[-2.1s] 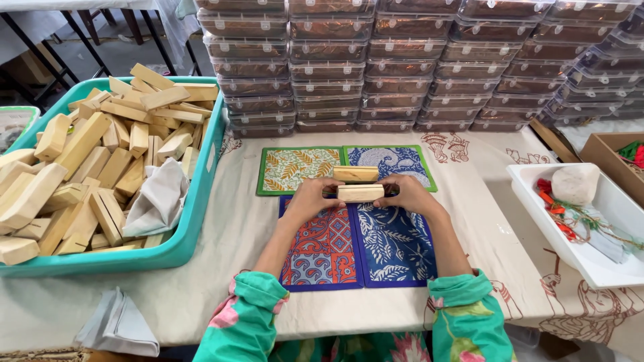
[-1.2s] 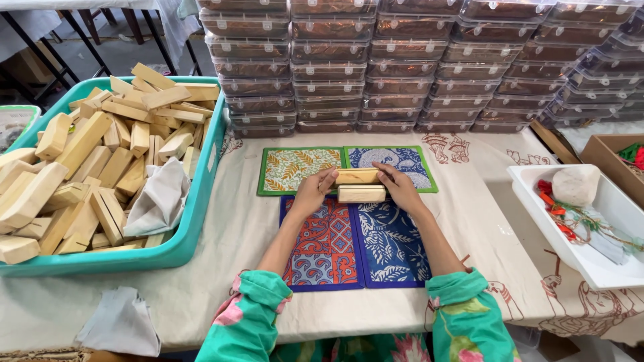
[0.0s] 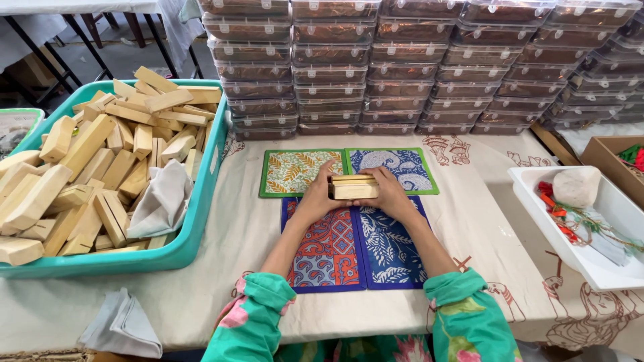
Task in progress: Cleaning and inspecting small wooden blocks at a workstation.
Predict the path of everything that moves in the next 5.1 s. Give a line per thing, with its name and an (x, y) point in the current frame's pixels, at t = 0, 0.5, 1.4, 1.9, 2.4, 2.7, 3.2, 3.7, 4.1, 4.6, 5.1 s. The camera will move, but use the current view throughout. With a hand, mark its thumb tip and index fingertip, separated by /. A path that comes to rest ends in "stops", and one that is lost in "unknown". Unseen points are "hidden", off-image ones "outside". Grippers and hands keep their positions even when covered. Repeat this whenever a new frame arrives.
golden wooden block: (354, 180) (356, 182) (358, 178) (355, 178) (349, 177) (354, 178) (354, 178) (354, 178) (353, 175) (356, 140) (396, 163)
white wiping cloth: (162, 200) (162, 200) (162, 200) (162, 200) (162, 200) (144, 216) (316, 143) (401, 158) (404, 154) (381, 161) (399, 179)
left hand: (351, 204)/(334, 161) (353, 207)/(350, 181) (353, 203)/(347, 170) (354, 201)/(339, 167) (342, 187)/(329, 153) (210, 180)/(182, 173) (305, 137)/(306, 138) (318, 182)/(342, 167) (338, 189)/(345, 169) (349, 163)/(340, 145) (388, 197)/(383, 175)
right hand: (356, 205)/(362, 170) (364, 211)/(369, 161) (495, 158)/(500, 138) (370, 193)/(373, 154) (340, 194)/(351, 170) (355, 174)/(359, 145) (372, 164)/(361, 162) (410, 152)/(393, 149) (442, 161)/(414, 142) (419, 154)/(398, 140) (416, 153)/(405, 146)

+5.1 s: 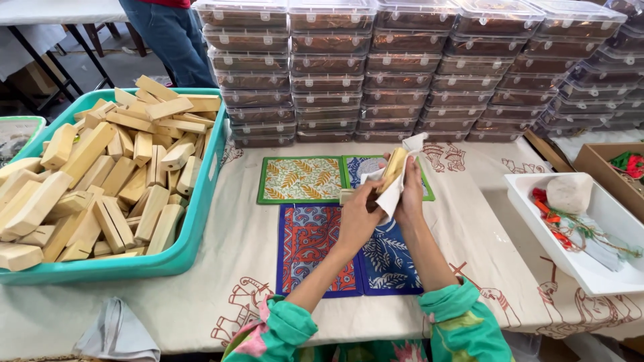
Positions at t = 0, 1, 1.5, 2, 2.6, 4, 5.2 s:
golden wooden block: (392, 169) (367, 167) (353, 170) (399, 181) (368, 178) (371, 180) (390, 178)
white wiping cloth: (395, 184) (379, 201) (374, 194) (393, 191) (372, 205) (381, 200) (380, 211)
left hand: (385, 202)/(381, 180) (360, 177)/(352, 156) (343, 168)/(341, 164) (394, 213)/(390, 190) (371, 186)/(356, 163) (363, 181)/(353, 168) (383, 206)/(382, 190)
right hand: (412, 159)/(402, 152) (380, 167)/(374, 156) (387, 159)/(379, 152) (413, 155)/(402, 152) (374, 166)/(368, 159) (397, 160)/(392, 160) (407, 158)/(377, 162)

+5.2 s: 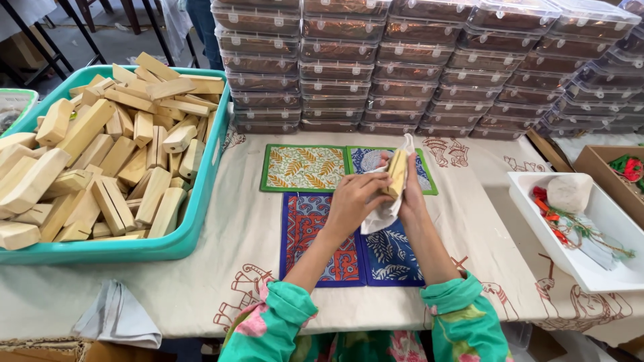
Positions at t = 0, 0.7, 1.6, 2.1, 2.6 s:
golden wooden block: (396, 173) (364, 182) (398, 177) (402, 174) (385, 167)
white wiping cloth: (384, 206) (382, 203) (389, 203) (407, 189) (402, 184)
left hand: (388, 201)/(388, 185) (357, 166)/(351, 153) (395, 199)/(387, 171) (398, 195)/(391, 174) (379, 187)/(355, 161)
right hand: (413, 153)/(382, 156) (372, 164)/(365, 173) (420, 152)/(396, 159) (423, 153)/(416, 153) (435, 156)/(417, 146)

